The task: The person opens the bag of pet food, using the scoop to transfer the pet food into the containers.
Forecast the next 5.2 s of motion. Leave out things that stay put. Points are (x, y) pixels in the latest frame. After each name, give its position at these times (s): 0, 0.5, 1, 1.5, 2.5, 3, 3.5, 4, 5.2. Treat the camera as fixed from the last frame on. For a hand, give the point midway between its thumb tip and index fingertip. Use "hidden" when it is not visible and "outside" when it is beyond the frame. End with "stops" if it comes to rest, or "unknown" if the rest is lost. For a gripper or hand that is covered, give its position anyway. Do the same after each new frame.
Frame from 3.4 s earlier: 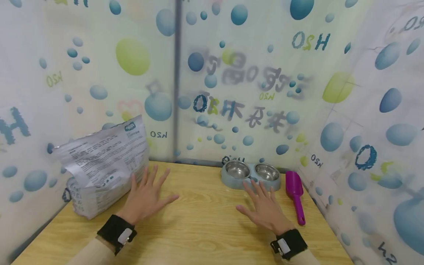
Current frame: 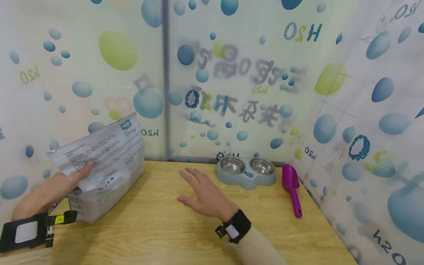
white and teal pet food bag: (104, 169) (123, 170) (140, 170) (159, 171) (182, 177) (188, 179) (200, 182) (205, 183) (206, 184)
left hand: (89, 157) (107, 157) (132, 159) (152, 161) (164, 167) (175, 171) (193, 193) (205, 194) (196, 169)
right hand: (175, 185) (167, 185) (163, 184) (162, 179) (213, 152) (214, 153) (209, 159) (214, 159) (215, 153)

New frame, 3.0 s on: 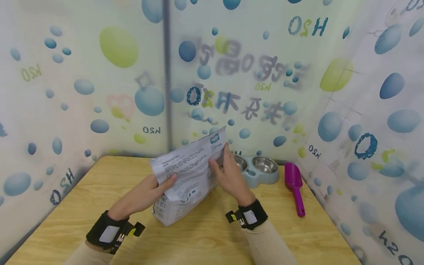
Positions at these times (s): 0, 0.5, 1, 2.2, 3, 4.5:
white and teal pet food bag: (189, 177) (201, 181) (207, 181) stops
left hand: (176, 169) (194, 192) (206, 193) (197, 168) (208, 147) (212, 150)
right hand: (216, 151) (211, 157) (216, 157) (217, 152) (214, 142) (214, 147)

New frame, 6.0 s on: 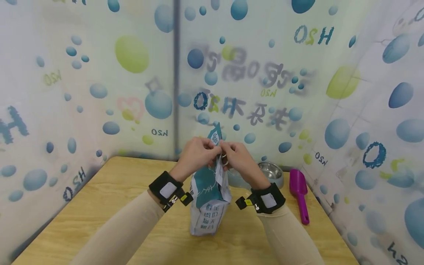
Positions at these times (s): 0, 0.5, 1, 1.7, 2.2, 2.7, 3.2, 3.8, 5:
left hand: (216, 152) (217, 152) (218, 152) (215, 153) (213, 154) (211, 155) (203, 150) (199, 148) (202, 142)
right hand: (215, 148) (215, 147) (221, 149) (218, 149) (219, 149) (220, 151) (229, 151) (230, 149) (224, 150)

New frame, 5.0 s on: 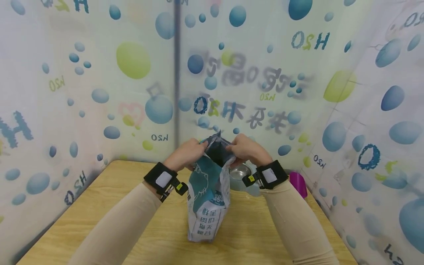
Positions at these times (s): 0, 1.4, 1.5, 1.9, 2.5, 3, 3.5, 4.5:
white and teal pet food bag: (209, 190) (206, 190) (203, 190) (175, 179) (164, 182) (163, 188) stops
left hand: (202, 145) (188, 150) unknown
right hand: (224, 153) (230, 150) (229, 148) (206, 151) (202, 185) (210, 195) (213, 201) (216, 204)

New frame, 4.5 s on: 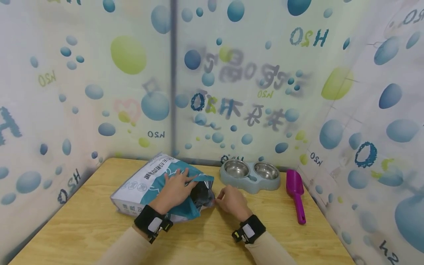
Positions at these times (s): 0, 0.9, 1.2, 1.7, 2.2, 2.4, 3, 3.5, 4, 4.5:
purple plastic scoop: (296, 192) (296, 192) (296, 192) (296, 192) (294, 187) (294, 187) (292, 186) (292, 187) (292, 186) (288, 179)
left hand: (193, 178) (190, 179) (188, 179) (185, 177) (180, 176) (179, 178) (178, 179) (180, 181) stops
right hand: (213, 202) (247, 188) (262, 188) (290, 189) (294, 199) (295, 200) (294, 198) (295, 200) (297, 198) (291, 192)

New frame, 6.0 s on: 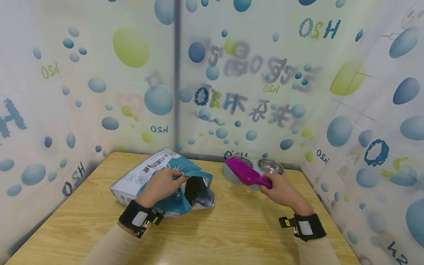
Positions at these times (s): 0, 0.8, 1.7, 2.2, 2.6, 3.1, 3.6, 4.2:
purple plastic scoop: (248, 174) (238, 187) (220, 198) (216, 200) (216, 202) (210, 200) (206, 198) (204, 196)
right hand: (256, 187) (249, 196) (231, 205) (224, 207) (224, 207) (217, 205) (213, 204) (209, 202)

